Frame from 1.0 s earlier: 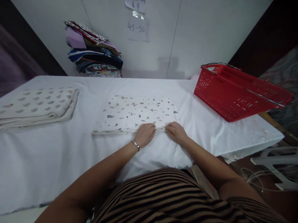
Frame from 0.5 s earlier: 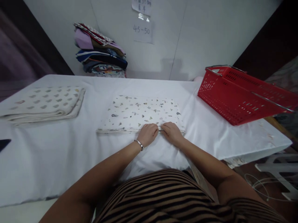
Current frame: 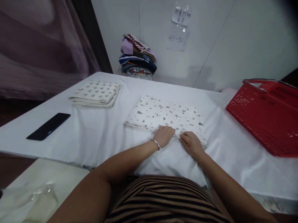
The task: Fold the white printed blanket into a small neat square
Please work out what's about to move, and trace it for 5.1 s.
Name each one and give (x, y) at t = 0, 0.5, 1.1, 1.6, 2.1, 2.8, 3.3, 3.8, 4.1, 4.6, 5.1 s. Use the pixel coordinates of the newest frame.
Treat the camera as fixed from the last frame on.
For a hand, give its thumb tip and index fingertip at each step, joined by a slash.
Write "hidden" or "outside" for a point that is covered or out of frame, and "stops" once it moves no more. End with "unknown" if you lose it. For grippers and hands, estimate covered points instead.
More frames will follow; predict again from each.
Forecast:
left hand: (170, 134)/(173, 133) (152, 129)/(156, 129) (132, 126)/(135, 124) (127, 120)/(124, 124) (129, 121)/(126, 123) (127, 120)/(126, 120) (137, 125)/(138, 126) (139, 123)/(138, 126) (137, 125)/(137, 127) (137, 125)/(139, 127) (137, 128)/(139, 127)

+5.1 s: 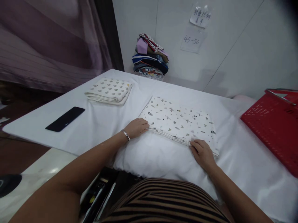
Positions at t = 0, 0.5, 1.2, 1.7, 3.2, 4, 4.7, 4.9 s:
left hand: (147, 129)/(149, 128) (147, 126)/(149, 127) (145, 127)/(148, 127) (145, 129)/(148, 127) (141, 124)/(145, 124) (138, 123)/(142, 121) (173, 135)/(172, 136) (173, 134)/(172, 136)

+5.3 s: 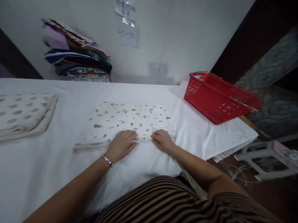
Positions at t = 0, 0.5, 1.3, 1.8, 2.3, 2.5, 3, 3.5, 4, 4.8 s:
white printed blanket: (129, 123) (129, 121) (128, 122) (128, 121) (128, 122) (128, 121) (128, 122) (129, 123) (133, 122) (139, 125)
left hand: (137, 143)/(138, 137) (141, 140)/(144, 136) (141, 140)/(144, 136) unknown
right hand: (153, 139)/(151, 138) (178, 131)/(174, 130) (177, 136)/(175, 136) (176, 139)/(175, 138) (176, 135)/(176, 137) (177, 127)/(176, 130) (177, 135)/(177, 138) (173, 132)/(176, 137) (175, 130)/(180, 133) (175, 137)/(181, 139)

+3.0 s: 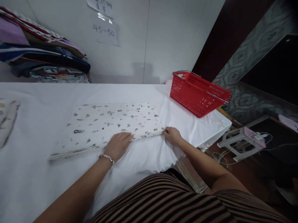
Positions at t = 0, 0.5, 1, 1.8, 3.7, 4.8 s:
white printed blanket: (114, 124) (114, 125) (119, 123) (126, 126) (119, 122) (117, 119)
left hand: (131, 141)/(134, 137) (129, 142)/(134, 138) (130, 143)/(133, 140) (64, 152)/(65, 154) unknown
right hand: (165, 131)/(165, 134) (161, 129)/(164, 133) (163, 127)/(168, 129) (164, 133)/(169, 135) (144, 94)/(145, 91) (118, 106)/(120, 101)

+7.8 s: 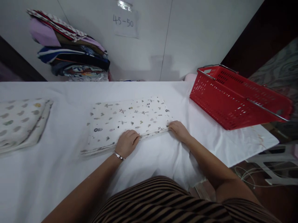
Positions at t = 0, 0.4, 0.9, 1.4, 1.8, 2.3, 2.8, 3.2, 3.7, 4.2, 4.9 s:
left hand: (139, 137)/(140, 138) (139, 137)/(140, 138) (144, 135)/(145, 135) (147, 136)/(147, 136) (147, 135)/(146, 136) (149, 136)/(147, 135) (153, 134)/(150, 134) (158, 132)/(155, 131) (158, 129)/(155, 131) (157, 130)/(155, 132) (156, 132)/(156, 132)
right hand: (170, 128)/(167, 129) (170, 128)/(167, 128) (167, 128)/(164, 128) (168, 130)/(164, 129) (167, 130)/(164, 129) (168, 129)/(165, 128) (169, 128)/(166, 128) (169, 128)/(166, 129) (169, 129)/(166, 126) (176, 126)/(173, 125) (177, 128)/(173, 124)

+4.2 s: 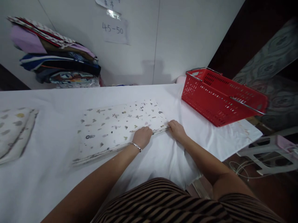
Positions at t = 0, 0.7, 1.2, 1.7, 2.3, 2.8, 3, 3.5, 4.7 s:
left hand: (152, 133)/(150, 134) (151, 135)/(151, 135) (151, 135)/(151, 134) (150, 137)/(151, 135) (149, 136)/(149, 135) (149, 134)/(148, 135) (149, 134)/(149, 133) (153, 134)/(156, 135) (158, 133)/(159, 134)

